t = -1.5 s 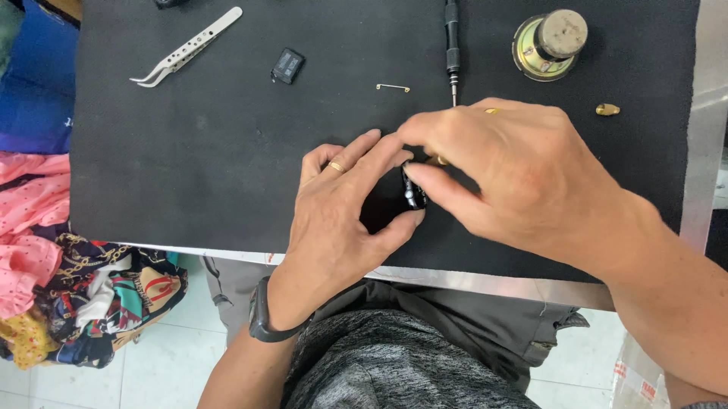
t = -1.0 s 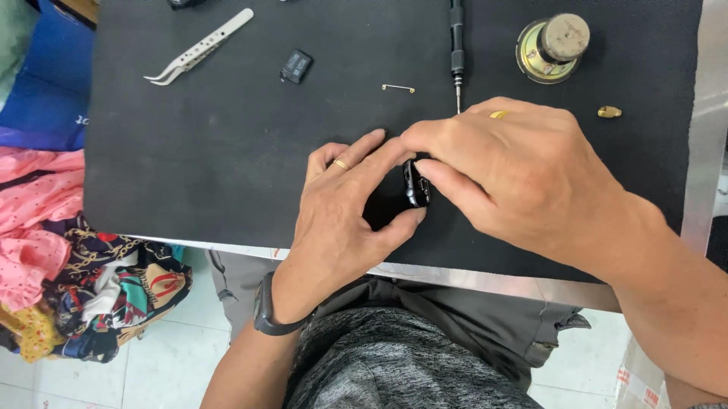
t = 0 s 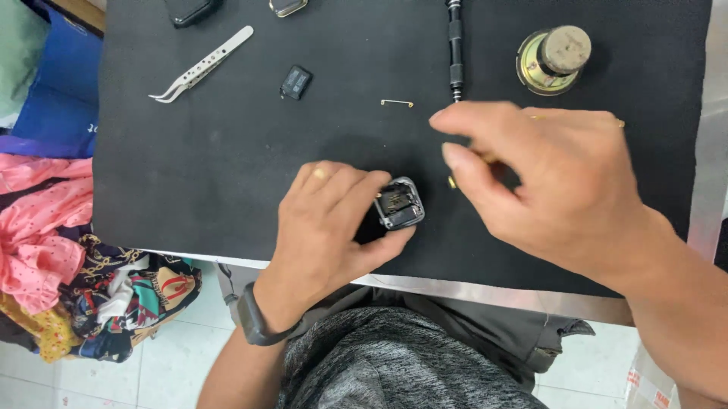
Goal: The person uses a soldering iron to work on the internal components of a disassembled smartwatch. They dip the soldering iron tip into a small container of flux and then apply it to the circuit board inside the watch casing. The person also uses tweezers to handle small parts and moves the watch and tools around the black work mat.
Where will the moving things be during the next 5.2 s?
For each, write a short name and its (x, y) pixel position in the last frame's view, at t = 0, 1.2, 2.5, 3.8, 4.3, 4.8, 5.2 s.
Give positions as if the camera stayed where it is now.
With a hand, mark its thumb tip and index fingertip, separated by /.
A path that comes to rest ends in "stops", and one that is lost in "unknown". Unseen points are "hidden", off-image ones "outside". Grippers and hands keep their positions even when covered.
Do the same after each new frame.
open smartwatch casing: (399, 204) (385, 195) (387, 167) stops
gold precision screwdriver: (475, 168) (473, 203) (477, 149) (444, 149) (449, 153) stops
left hand: (411, 218)/(385, 179) (404, 211)/(360, 168) (426, 211)/(427, 210) (373, 206)/(410, 205) (376, 206)/(412, 206) (381, 207)/(410, 200) (387, 206)/(411, 196)
right hand: (465, 133)/(449, 126) (442, 165)/(417, 163) (504, 75)/(470, 54) (442, 131)/(442, 96) (444, 119)/(457, 133) (446, 132)/(459, 116) (444, 136)/(459, 122)

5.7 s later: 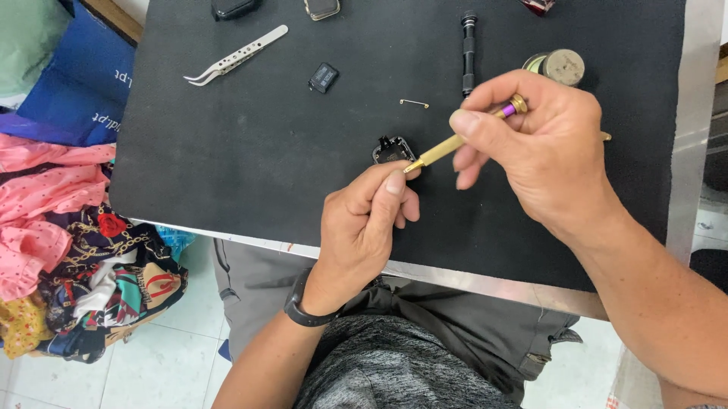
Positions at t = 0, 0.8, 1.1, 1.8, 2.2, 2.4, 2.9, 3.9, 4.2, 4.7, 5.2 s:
gold precision screwdriver: (457, 140) (448, 140) (445, 144) (369, 249) (719, 137) outside (612, 251) (593, 256) (593, 261) (588, 261) (575, 261)
small brass screwdriver cap: (606, 136) (606, 136) (606, 136) (606, 136) (601, 148) (598, 153) (590, 170) (514, 164) (517, 170) (536, 194) (559, 227)
left hand: (396, 178)/(419, 175) (387, 175)/(414, 183) (367, 173)/(413, 174) (320, 247)/(328, 267) (520, 172)/(533, 158) (592, 139)/(622, 130) (595, 163)/(592, 153) (511, 157)/(518, 139) (515, 162)/(520, 140) (537, 186)/(535, 149) (559, 219)/(566, 206)
right hand: (453, 118)/(461, 117) (447, 140)/(456, 130) (446, 126)/(457, 136) (383, 255)/(379, 244) (676, 167)/(686, 140) (722, 235)/(708, 237) (602, 251)/(609, 244) (579, 246)/(590, 239) (580, 251)/(589, 246) (577, 247)/(582, 246) (558, 241)/(573, 238)

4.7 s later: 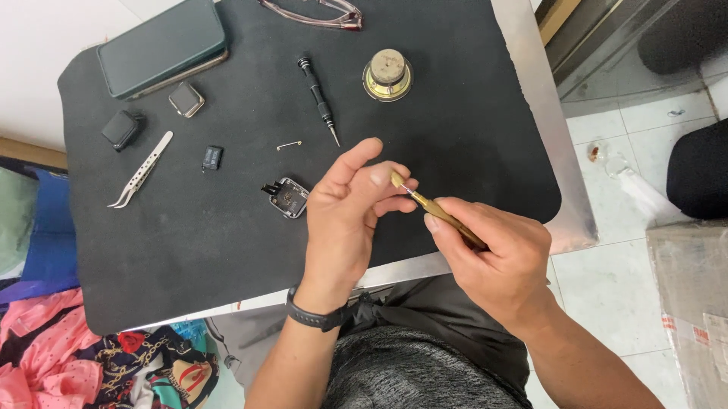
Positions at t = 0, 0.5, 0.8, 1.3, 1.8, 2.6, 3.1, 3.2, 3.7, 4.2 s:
gold precision screwdriver: (447, 218) (444, 221) (435, 215) (423, 216) (406, 212) (398, 210) (383, 212) (384, 214) (360, 243) (381, 281)
small brass screwdriver cap: (396, 178) (417, 200) (409, 195) (406, 200) (399, 197) (386, 199) (359, 194) (359, 197) hidden hidden
left hand: (383, 174)/(381, 143) (407, 195)/(415, 180) (404, 197)/(418, 185) (402, 197)/(417, 176) (395, 201)/(412, 183) (382, 200)/(395, 183) (366, 199)/(380, 190) (367, 201)/(379, 192) (340, 241)/(355, 236) (330, 303)/(345, 283)
right hand: (436, 210)/(435, 208) (426, 210)/(431, 204) (423, 213)/(425, 206) (409, 232)/(406, 221) (410, 210)/(409, 244) (396, 225)/(395, 216) (391, 225)/(387, 208) (394, 219)/(386, 227) (362, 256)/(354, 235) (383, 287)/(383, 287)

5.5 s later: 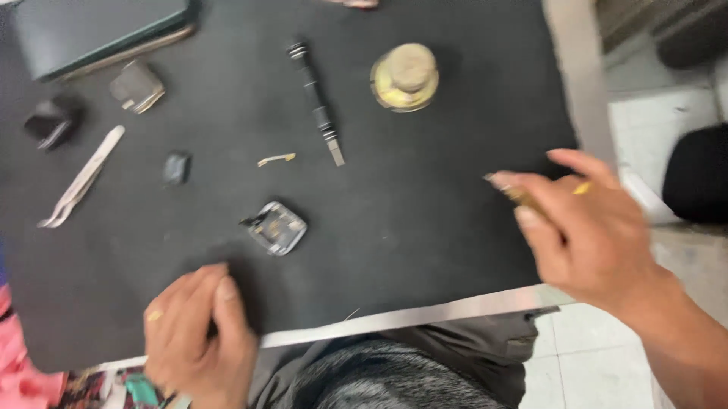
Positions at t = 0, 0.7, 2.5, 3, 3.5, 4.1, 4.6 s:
gold precision screwdriver: (523, 200) (404, 241) hidden (492, 220) (504, 213) (510, 203) (512, 209)
small brass screwdriver cap: (498, 182) (394, 245) hidden hidden hidden (534, 186) (534, 195)
curved silver tweezers: (84, 178) (84, 178) outside (93, 236) stops
black smartwatch body: (51, 122) (51, 122) (51, 122) (52, 123) outside outside (37, 124)
gold-edged smartwatch body: (138, 87) (138, 87) (138, 87) (138, 87) (138, 87) (138, 86) outside
left hand: (211, 276)/(230, 278) (298, 362)/(258, 298) outside (59, 143)/(23, 100) outside (154, 100)/(120, 88) outside
right hand: (530, 205)/(504, 177) (402, 233)/(398, 233) unknown

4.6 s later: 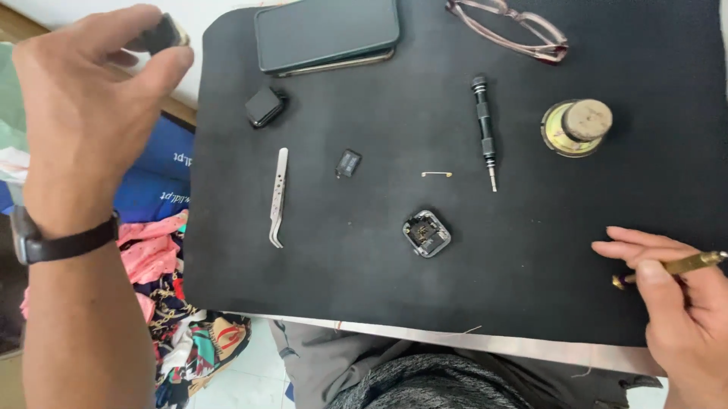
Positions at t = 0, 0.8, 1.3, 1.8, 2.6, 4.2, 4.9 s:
gold precision screwdriver: (678, 267) (667, 273) (660, 282) (662, 280) (653, 285) (718, 293) outside
small brass screwdriver cap: (711, 259) (695, 269) (675, 284) (681, 281) (661, 285) (725, 286) outside
gold-edged smartwatch body: (165, 36) (312, 100) stops
black precision screwdriver: (485, 130) (485, 130) (394, 71) (366, 101) stops
round brass speaker magnet: (576, 126) (576, 126) (576, 126) (576, 126) (576, 126) outside (649, 114)
left hand: (184, 54)/(171, 52) (452, 91)/(478, 83) (378, 90)/(375, 87) (394, 75)/(388, 49) outside (338, 24)/outside (658, 112)/(665, 65)
right hand: (646, 254)/(613, 259) (639, 262)/(612, 266) (634, 269)/(618, 276) (638, 266)/(625, 280) (625, 273)/(611, 276) (704, 290)/(669, 299) outside

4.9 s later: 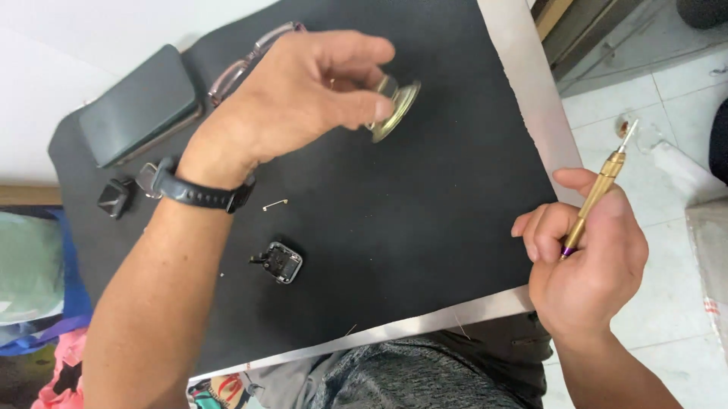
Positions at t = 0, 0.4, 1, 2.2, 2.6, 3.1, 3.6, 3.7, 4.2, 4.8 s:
gold precision screwdriver: (596, 195) (522, 189) (406, 122) (416, 130) (420, 138) (414, 145) (407, 178) (409, 186) (417, 138) (415, 143)
small brass screwdriver cap: (615, 160) (533, 166) (406, 102) (420, 116) (426, 122) (417, 135) (405, 180) (407, 189) (416, 133) (413, 138)
round brass speaker magnet: (387, 106) (335, 126) (320, 115) (335, 143) (331, 148) (324, 153) (324, 158) (323, 159) (329, 148) (323, 149)
left hand: (386, 105)/(389, 55) (348, 118)/(331, 122) (335, 95)/(283, 119) (295, 161)/(305, 134) (295, 152)/(315, 137) (291, 153)/(316, 139) (293, 159)/(320, 155) (295, 161)/(324, 175) (298, 159)/(314, 178) (289, 160)/(313, 153)
right hand: (611, 198)/(556, 182) (483, 175)/(477, 174) (360, 114)/(349, 146) (371, 118)/(370, 162) (369, 128)/(373, 188) (357, 144)/(359, 192) (359, 136)/(342, 137) (356, 134)/(340, 140) (365, 142)/(362, 157) (361, 140)/(362, 159)

